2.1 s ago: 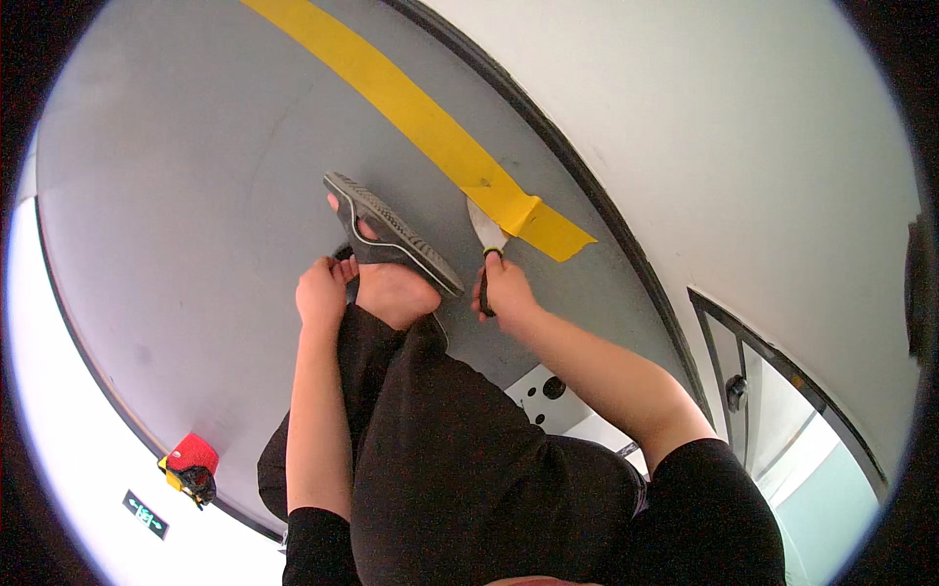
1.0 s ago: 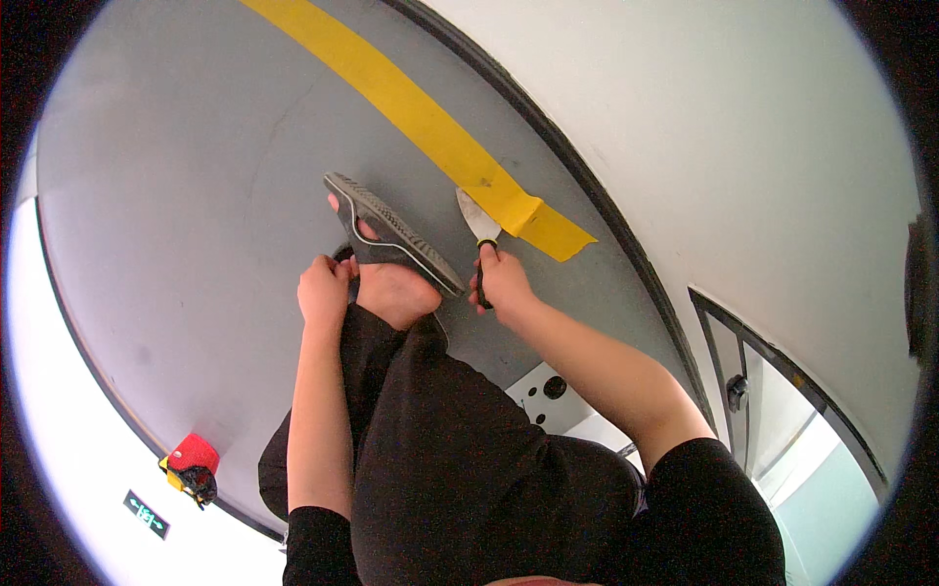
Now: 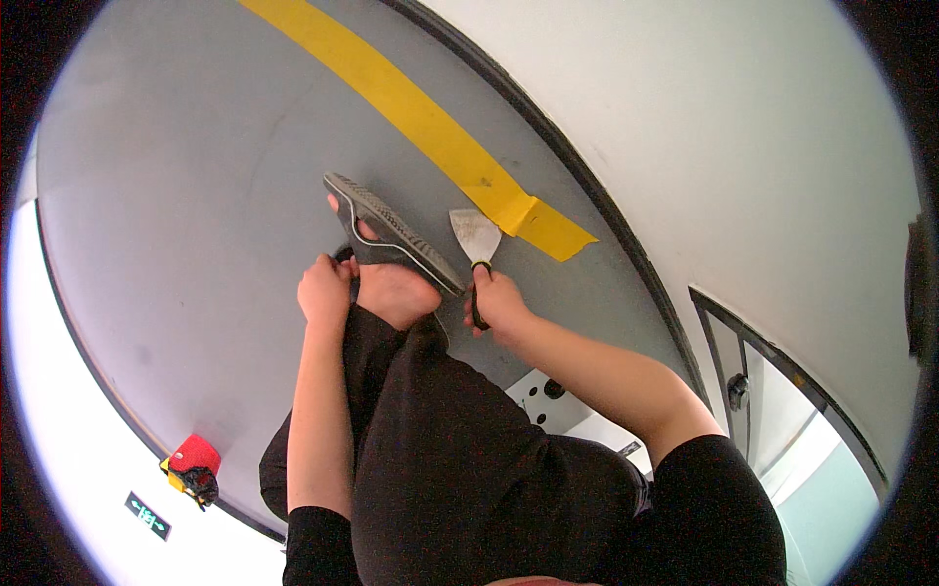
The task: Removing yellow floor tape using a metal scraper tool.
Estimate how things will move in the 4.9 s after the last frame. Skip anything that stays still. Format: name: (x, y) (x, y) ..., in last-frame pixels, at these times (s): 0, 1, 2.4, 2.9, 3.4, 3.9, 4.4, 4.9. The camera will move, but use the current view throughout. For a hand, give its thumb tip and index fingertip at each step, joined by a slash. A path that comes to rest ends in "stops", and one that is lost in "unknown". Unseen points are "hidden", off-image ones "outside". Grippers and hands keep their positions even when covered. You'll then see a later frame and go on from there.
metal scraper with black handle: (480, 256) (484, 236) (483, 250) (481, 261) (476, 269) (479, 261) (484, 257) (475, 267)
left hand: (345, 261)/(333, 270) (343, 263)/(333, 271) (317, 271)/(332, 260) (307, 277)/(326, 258) (303, 282)/(322, 260) (303, 282)/(321, 260) (306, 273)/(325, 249) (305, 284)/(321, 262)
right hand: (477, 265)/(469, 287) (485, 245)/(474, 267) (481, 261)/(473, 282) (478, 274)/(476, 293) (474, 281)/(471, 302) (478, 272)/(472, 292) (480, 271)/(476, 289) (475, 278)/(472, 300)

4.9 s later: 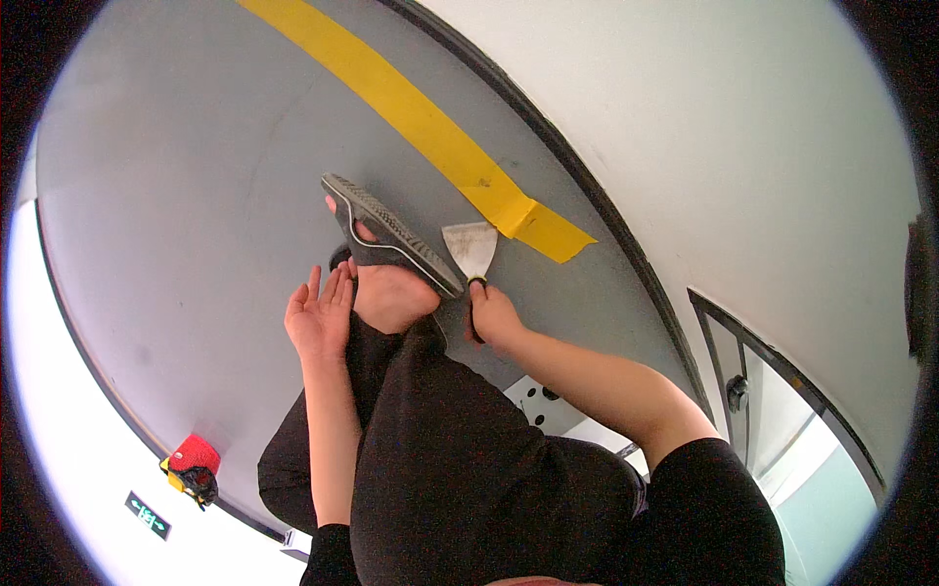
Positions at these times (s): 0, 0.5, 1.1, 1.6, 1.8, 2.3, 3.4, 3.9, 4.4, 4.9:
metal scraper with black handle: (474, 268) (475, 263) (481, 241) (483, 236) (473, 263) (473, 270) (559, 213) (543, 197) (527, 188) (531, 194)
left hand: (304, 285)/(320, 263) (304, 284)/(321, 260) (302, 287)/(319, 264) (302, 289)/(318, 264) (298, 288)/(314, 265) (302, 271)/(321, 249) (341, 271)/(335, 272) stops
right hand: (474, 279)/(472, 301) (472, 276)/(472, 293) (478, 255)/(473, 276) (483, 249)/(477, 270) (472, 273)/(470, 293) (481, 278)/(480, 299) (577, 230)/(585, 237) (560, 210)/(569, 216) (542, 214)/(554, 214) (549, 216)/(558, 219)

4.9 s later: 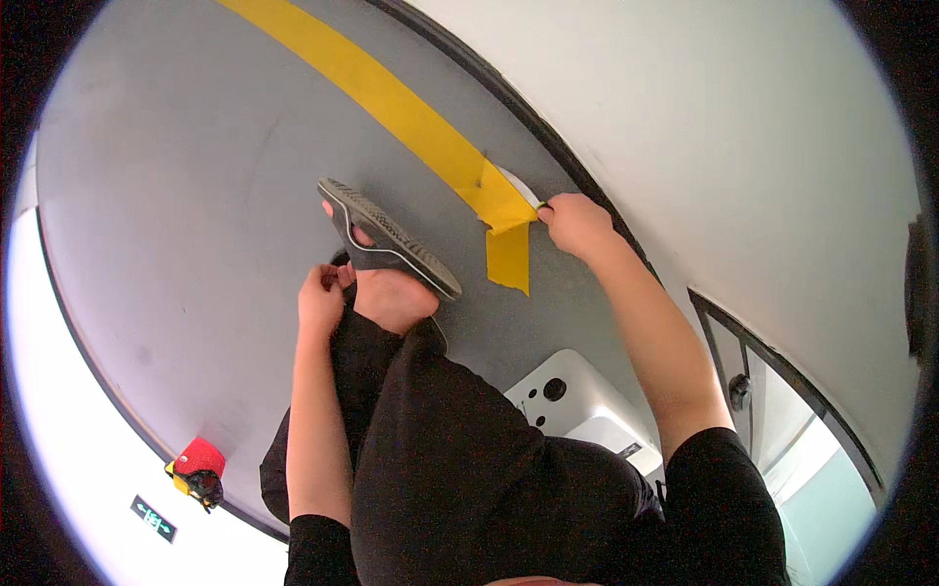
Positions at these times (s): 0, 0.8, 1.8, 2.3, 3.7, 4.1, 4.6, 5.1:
metal scraper with black handle: (527, 195) (530, 200) (470, 305) (470, 237) (474, 252) (476, 250) (527, 193) (523, 203)
yellow floor tape strip: (417, 127) (416, 129) (413, 124) (411, 120) (410, 119) (410, 119) (414, 117) (402, 112)
right hand: (545, 217)/(555, 219) (541, 216)/(553, 220) (479, 316)/(472, 335) (467, 255)/(469, 271) (474, 259)/(471, 282) (474, 264)/(474, 278) (548, 198)/(558, 196) (550, 208)/(559, 210)

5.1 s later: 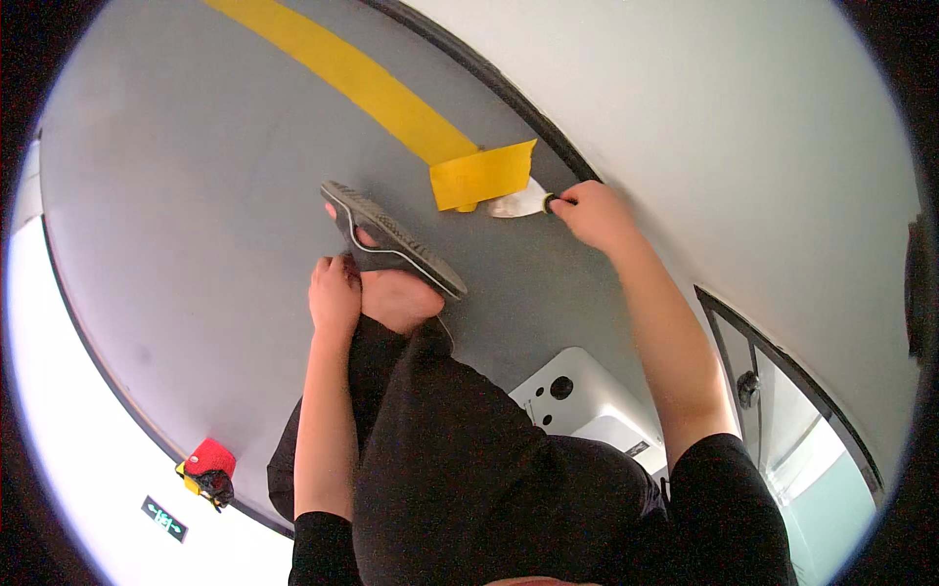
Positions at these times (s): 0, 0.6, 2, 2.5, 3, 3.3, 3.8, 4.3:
metal scraper with black handle: (528, 202) (520, 196) (475, 240) (481, 235) (474, 256) (481, 234) (479, 245) (475, 251)
right hand: (555, 207)/(564, 208) (545, 197)/(559, 202) (471, 259)/(471, 272) (478, 253)/(479, 266) (468, 269)/(470, 285) (476, 249)/(476, 266) (476, 255)/(477, 269) (471, 266)/(473, 279)

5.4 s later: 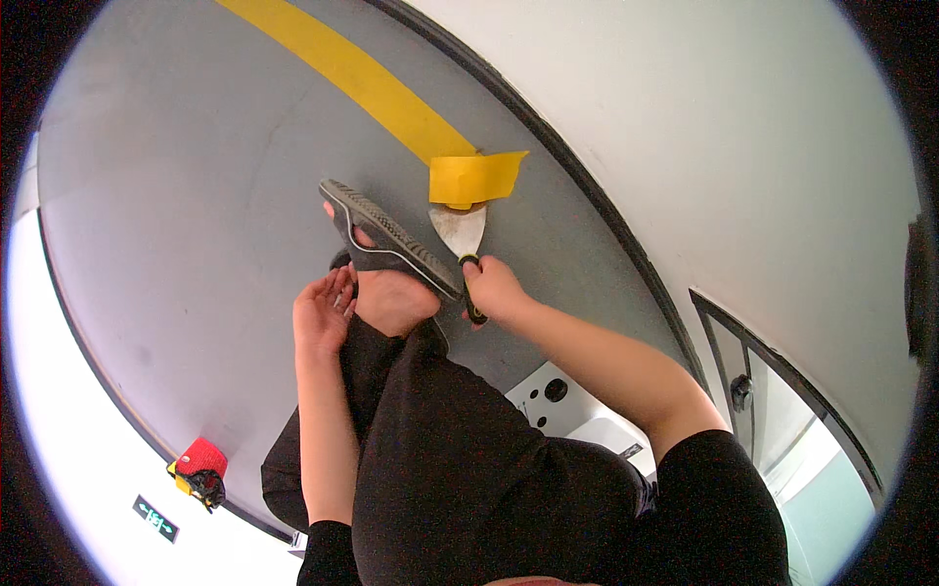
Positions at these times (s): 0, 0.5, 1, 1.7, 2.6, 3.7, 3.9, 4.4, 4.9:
metal scraper with black handle: (465, 249) (464, 240) (492, 227) (519, 235) (532, 229) (490, 228) (504, 231) (478, 227) (470, 240)
left hand: (322, 277)/(337, 268) (320, 277)/(337, 266) (330, 274)/(343, 270) (328, 273)/(340, 267) (332, 272)/(343, 265) (329, 272)/(341, 267) (335, 270)/(345, 268) stops
right hand: (465, 263)/(468, 279) (463, 253)/(469, 269) (505, 241)/(495, 259) (531, 259)/(542, 262) (545, 252)/(552, 249) (509, 253)/(516, 251) (523, 250)/(529, 254) (480, 239)/(479, 261) (469, 252)/(466, 271)

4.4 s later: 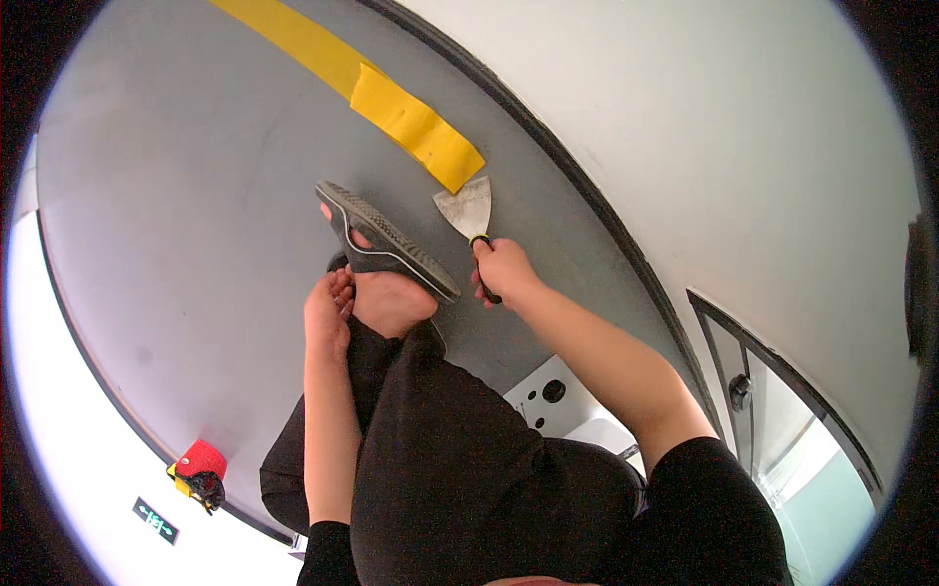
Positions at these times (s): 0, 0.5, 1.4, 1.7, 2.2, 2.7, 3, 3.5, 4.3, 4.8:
metal scraper with black handle: (474, 229) (467, 242) (472, 235) (476, 254) (480, 238) (492, 204) (517, 203) (492, 183) (465, 150) (514, 224)
yellow floor tape strip: (396, 111) (396, 111) (396, 111) (396, 111) (396, 111) (401, 107) (395, 109) (404, 109) (376, 111) (364, 112)
left hand: (330, 273)/(343, 270) (337, 272)/(349, 272) (339, 270)/(348, 274) (340, 274)/(348, 271) (342, 271)/(351, 274) (340, 271)/(350, 273) (336, 274)/(347, 276) (344, 270)/(353, 273) (354, 261)/(343, 250) (407, 272)/(354, 246)
right hand: (476, 241)/(476, 263) (466, 254)/(462, 273) (478, 244)/(482, 264) (479, 261)/(482, 284) (483, 248)/(487, 267) (505, 223)/(510, 240) (535, 214)/(555, 227) (510, 197)/(531, 202) (490, 168)/(504, 183) (524, 247)/(522, 244)

